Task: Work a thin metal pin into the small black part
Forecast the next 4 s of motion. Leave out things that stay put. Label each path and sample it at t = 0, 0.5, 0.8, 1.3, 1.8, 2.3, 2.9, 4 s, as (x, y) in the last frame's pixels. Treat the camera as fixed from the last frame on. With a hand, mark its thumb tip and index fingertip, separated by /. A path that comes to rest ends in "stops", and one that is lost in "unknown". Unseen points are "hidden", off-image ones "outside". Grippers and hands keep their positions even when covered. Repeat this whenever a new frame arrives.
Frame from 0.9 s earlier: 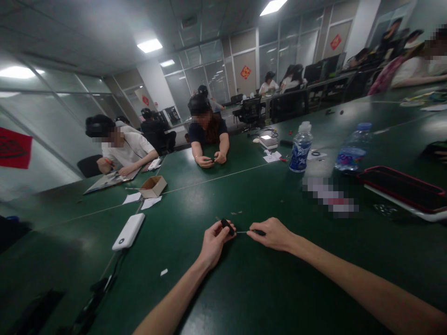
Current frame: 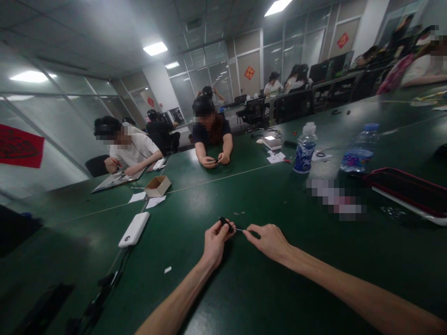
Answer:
small black plastic part: (226, 225) (234, 229) (234, 230) (229, 228) (228, 228) (234, 231) (226, 225) (228, 229)
thin metal pin tool with black handle: (249, 233) (260, 221) (258, 231) (252, 233) (250, 233) (254, 234) (247, 233) (252, 234)
left hand: (228, 224)/(229, 221) (235, 228)/(238, 226) (235, 229)/(237, 225) (232, 228)/(233, 224) (231, 227)/(232, 224) (236, 231)/(238, 228) (228, 224)/(229, 222) (230, 228)/(232, 226)
right hand: (245, 232)/(247, 237) (255, 217)/(255, 223) (253, 232)/(256, 236) (249, 232)/(253, 235) (247, 232)/(250, 237) (252, 235)/(258, 236) (244, 232)/(245, 238) (249, 234)/(250, 240)

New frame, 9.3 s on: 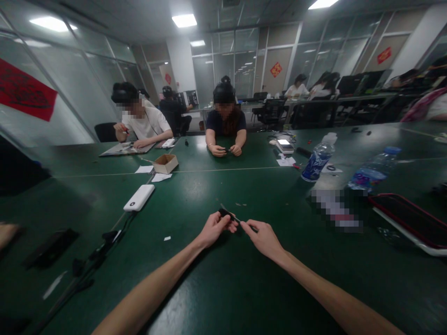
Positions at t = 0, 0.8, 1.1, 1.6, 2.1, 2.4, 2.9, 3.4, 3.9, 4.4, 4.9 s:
small black plastic part: (226, 215) (228, 218) (227, 217) (224, 215) (226, 212) (229, 215) (225, 211) (225, 211) (230, 217) (233, 217) (234, 219)
left hand: (230, 216)/(234, 217) (230, 214)/(234, 219) (230, 214)/(234, 220) (225, 211)/(230, 216) (229, 208)/(232, 214) (233, 212)/(234, 220) (229, 210)/(232, 215) (232, 212)/(235, 217) (232, 211)/(237, 218) (236, 214)/(239, 219) (242, 219)/(240, 224)

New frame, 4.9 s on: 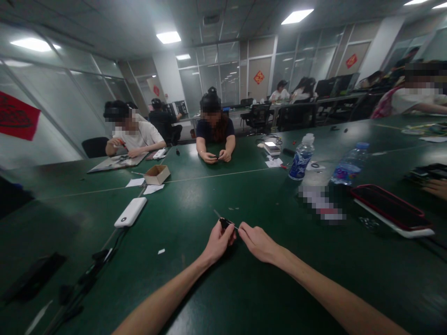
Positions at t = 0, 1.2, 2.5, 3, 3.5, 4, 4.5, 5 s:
left hand: (234, 224)/(233, 228) (232, 224)/(234, 220) (226, 219)/(228, 218) (226, 220)/(227, 218) (226, 220)/(227, 219) (226, 220)/(227, 219) stops

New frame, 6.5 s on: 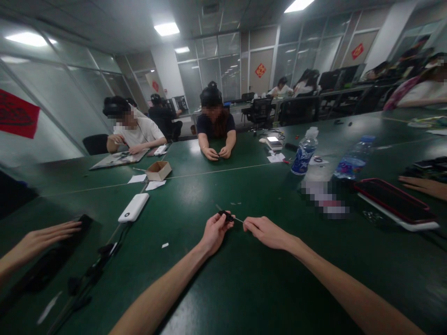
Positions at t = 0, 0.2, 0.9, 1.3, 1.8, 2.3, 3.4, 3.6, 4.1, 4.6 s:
small black plastic part: (226, 216) (226, 216) (225, 216) (225, 215) (224, 215) (223, 215) (224, 227) (222, 233) (194, 224) hidden
thin metal pin tool with black handle: (246, 222) (245, 223) (242, 225) (241, 224) (241, 225) (239, 225) (241, 212) (228, 208) (199, 200) (253, 215)
left hand: (227, 214)/(229, 213) (227, 214)/(229, 213) (226, 214)/(227, 213) (226, 213)/(227, 213) (224, 214)/(226, 213) (224, 214)/(226, 214) (227, 227)/(228, 225) (228, 231)/(227, 233) (198, 210)/(196, 220) unknown
right hand: (244, 222)/(246, 234) (244, 223)/(246, 234) (242, 224)/(243, 235) (241, 224)/(240, 234) (240, 225)/(239, 234) (239, 225)/(236, 234) (234, 216)/(242, 219) (222, 211)/(229, 215) (191, 202)/(195, 206) (244, 217)/(248, 223)

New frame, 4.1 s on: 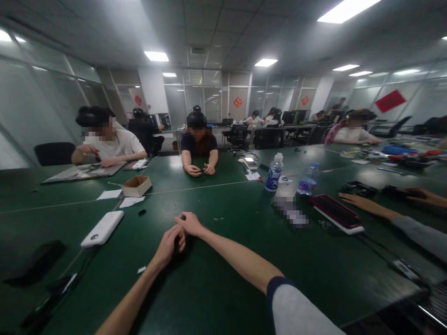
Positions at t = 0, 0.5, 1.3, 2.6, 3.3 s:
small black plastic part: (177, 241) hidden hidden (141, 217) (140, 217)
thin metal pin tool with black handle: (182, 217) (236, 229) (306, 208) (297, 204) (297, 204)
right hand: (174, 219)/(178, 223) (228, 231)/(231, 237) (297, 213)/(297, 210) (287, 200)/(289, 204) (292, 206)/(288, 202)

